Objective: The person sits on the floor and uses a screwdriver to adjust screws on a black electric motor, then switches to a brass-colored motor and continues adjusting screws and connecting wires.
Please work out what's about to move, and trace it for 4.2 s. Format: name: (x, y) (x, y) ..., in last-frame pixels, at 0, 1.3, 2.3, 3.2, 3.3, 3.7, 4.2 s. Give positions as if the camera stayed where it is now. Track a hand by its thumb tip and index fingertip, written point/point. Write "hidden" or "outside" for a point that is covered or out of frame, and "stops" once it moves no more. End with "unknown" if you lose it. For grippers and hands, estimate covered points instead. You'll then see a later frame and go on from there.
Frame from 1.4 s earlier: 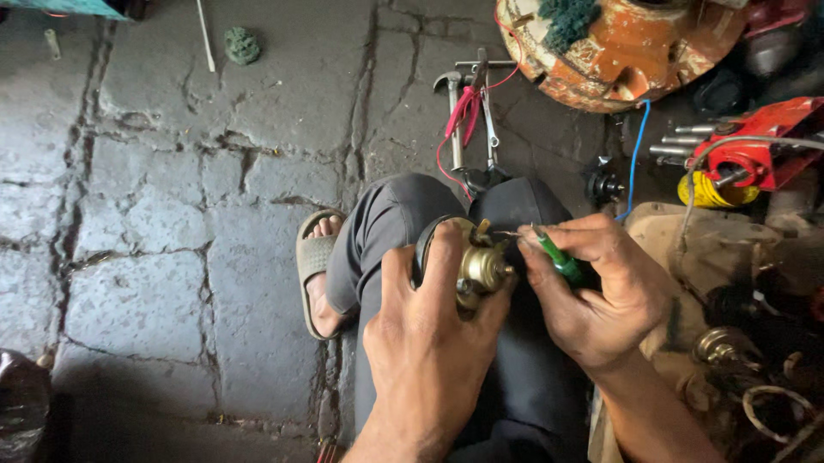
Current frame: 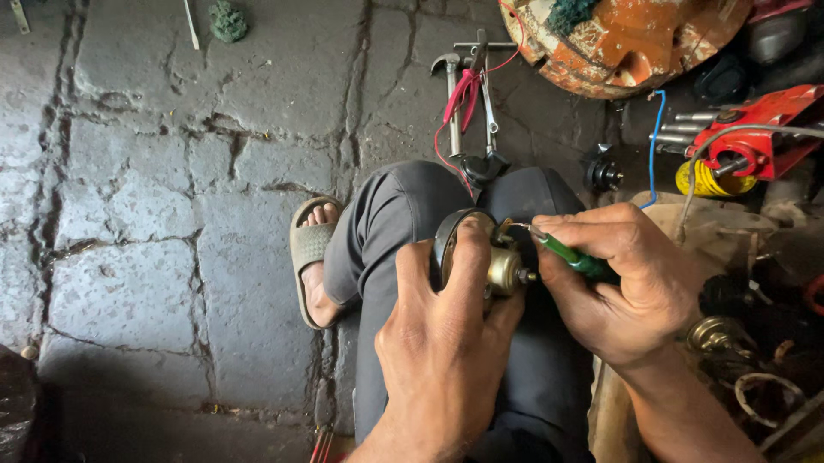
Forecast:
black and brass round motor: (479, 260) (480, 262) (488, 262) (494, 270) (493, 270) (499, 281) (499, 283)
small green tester screwdriver: (564, 252) (563, 255) (563, 228) (565, 230) (560, 223) (554, 206) (550, 212)
blue wire: (653, 152) (653, 154) (645, 144) (632, 145) (645, 144) (644, 148) (650, 152)
left hand: (514, 299)/(479, 219) (515, 307)/(484, 224) (513, 302)/(491, 228) (515, 294)/(502, 240) (513, 296)/(503, 245) (496, 308)/(517, 265) (495, 311)/(518, 268)
right hand: (538, 236)/(559, 227) (535, 242)/(550, 228) (535, 225)/(551, 213) (537, 243)/(539, 222) (541, 245)/(542, 222) (546, 254)/(529, 217) (546, 249)/(534, 230)

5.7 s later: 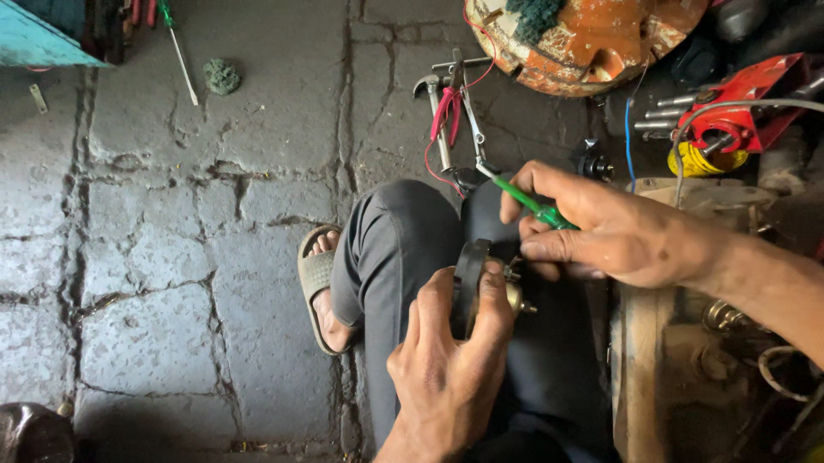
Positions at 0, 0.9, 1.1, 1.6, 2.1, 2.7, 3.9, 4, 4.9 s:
black and brass round motor: (487, 291) (467, 292) (468, 292) (472, 301) (475, 302) (475, 295) (486, 287) (485, 285) (502, 290)
small green tester screwdriver: (530, 205) (536, 217) (582, 224) (536, 332) (553, 322) (557, 276) (549, 351) (544, 350) (554, 226)
blue wire: (628, 144) (586, 150) (596, 150) (593, 171) (607, 174) (612, 170) (620, 174) (613, 165) (619, 173)
left hand: (489, 313)/(497, 266) (516, 307)/(501, 269) (502, 286)/(494, 260) (506, 291)/(499, 269) (509, 300)/(511, 278) (513, 293)/(502, 269) (518, 307)/(515, 271) (520, 310)/(514, 271) (533, 317)/(543, 291)
right hand: (522, 252)/(509, 220) (529, 234)/(528, 193) (573, 233)/(593, 214) (531, 289)/(537, 294) (538, 289)/(532, 275) (528, 283)/(526, 264) (549, 293)/(544, 274) (551, 286)/(542, 271) (544, 283)/(549, 298)

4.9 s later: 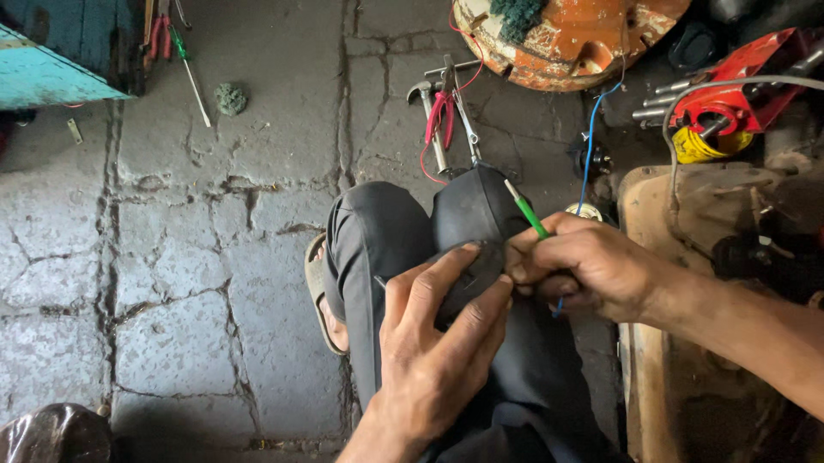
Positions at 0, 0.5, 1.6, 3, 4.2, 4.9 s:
black and brass round motor: (471, 278) (393, 254) (312, 170) (379, 219) (387, 216) (394, 222)
small green tester screwdriver: (530, 216) (746, 235) (422, 252) (556, 269) (551, 256) (540, 263)
blue wire: (588, 161) (497, 129) (358, 74) (413, 80) (418, 76) (424, 80)
red wire: (424, 157) (424, 157) (411, 164) (415, 139) (396, 154) (385, 153)
left hand: (504, 303)/(506, 276) (426, 268)/(398, 187) (339, 189)/(315, 142) (427, 248)/(369, 179) (425, 250)/(380, 173) (431, 252)/(389, 175)
right hand: (524, 272)/(530, 287) (759, 205)/(674, 221) (390, 266)/(391, 258) (499, 211)/(467, 190) (486, 220)/(457, 201) (476, 250)/(452, 233)

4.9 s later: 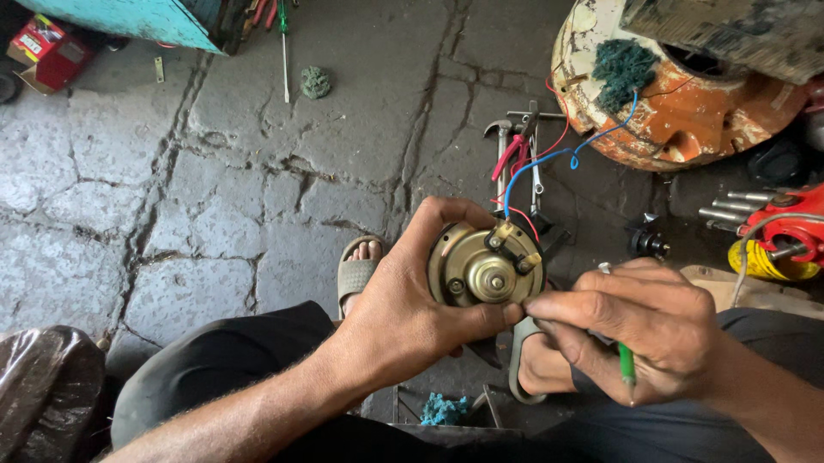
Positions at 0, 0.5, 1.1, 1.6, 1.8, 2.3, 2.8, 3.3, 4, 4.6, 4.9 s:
black and brass round motor: (487, 273) (515, 282) (492, 319) (500, 317) (496, 318) (487, 313) (489, 310) (497, 314) (493, 316) (496, 313) (486, 305)
small green tester screwdriver: (626, 360) (660, 284) (614, 302) (626, 261) (623, 284) (625, 275) (613, 295) (620, 298) (635, 285) (633, 267) (622, 278)
blue wire: (564, 150) (560, 145) (574, 180) (570, 184) (555, 184) (554, 176) (556, 185) (565, 182) (568, 177) (577, 180) (561, 167)
red wire: (529, 221) (517, 185) (522, 229) (532, 215) (538, 214) (540, 215) (552, 211) (546, 211) stops
left hand: (519, 316)/(491, 225) (507, 304)/(489, 238) (493, 245)/(524, 248) (508, 255)/(530, 264) (501, 245)/(523, 263) (493, 233)/(522, 258) (495, 235)/(521, 254) (503, 235)/(523, 256) (510, 264)/(526, 254) (543, 302)/(527, 242) (517, 274)/(520, 249)
right hand: (553, 321)/(540, 301) (583, 268)/(580, 252) (544, 294)/(536, 278) (554, 265)/(547, 252) (547, 268)/(551, 252) (552, 274)/(560, 249) (541, 276)/(551, 248) (546, 272)/(555, 253) (563, 256)/(565, 240) (563, 249)/(568, 233) (555, 256)/(555, 244)

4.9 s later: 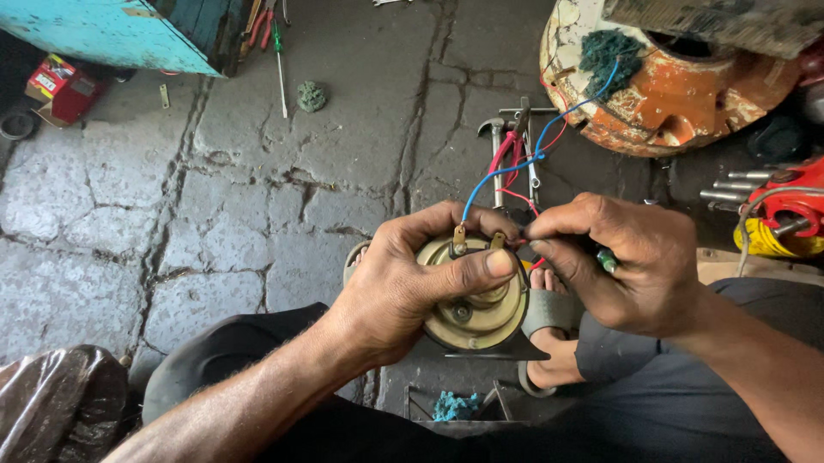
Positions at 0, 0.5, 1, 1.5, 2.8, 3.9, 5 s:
black and brass round motor: (474, 293) (466, 280) (468, 257) (469, 264) (530, 266) (520, 266) (517, 265)
small green tester screwdriver: (606, 260) (585, 229) (568, 250) hidden (617, 328) (568, 311) (551, 312)
blue wire: (536, 156) (527, 156) (515, 140) (513, 143) (573, 181) (567, 183) (568, 188)
red wire: (525, 199) (516, 195) (496, 178) (500, 182) (562, 216) stops
left hand: (499, 261)/(506, 238) (497, 244)/(491, 226) (498, 202)/(490, 199) (512, 221)/(500, 212) (587, 284)/(553, 241) (576, 284)/(544, 238) (568, 287)/(538, 241)
right hand: (541, 244)/(539, 232) (534, 243)/(535, 212) (629, 262)/(621, 247) (570, 310)/(552, 258) (619, 349)/(625, 313) (601, 339)/(592, 316) (565, 337)/(587, 357)

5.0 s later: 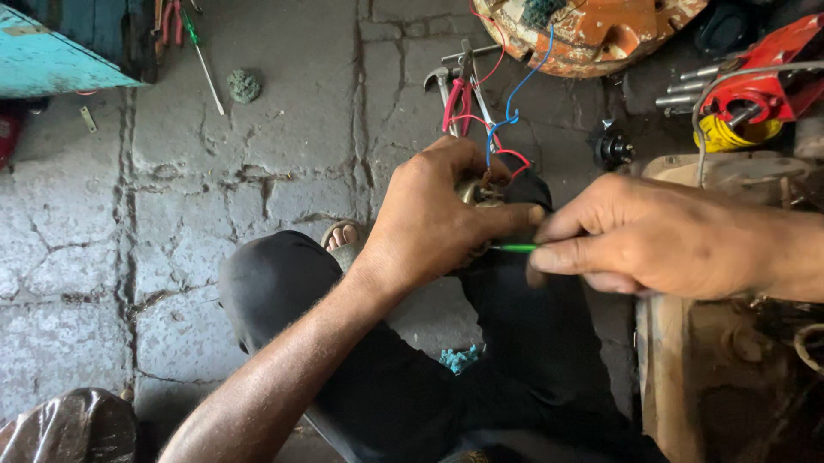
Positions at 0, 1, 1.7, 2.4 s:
right hand: (537, 269)/(563, 284) (553, 262)/(551, 238) (535, 276)/(546, 289) (531, 257)/(542, 271)

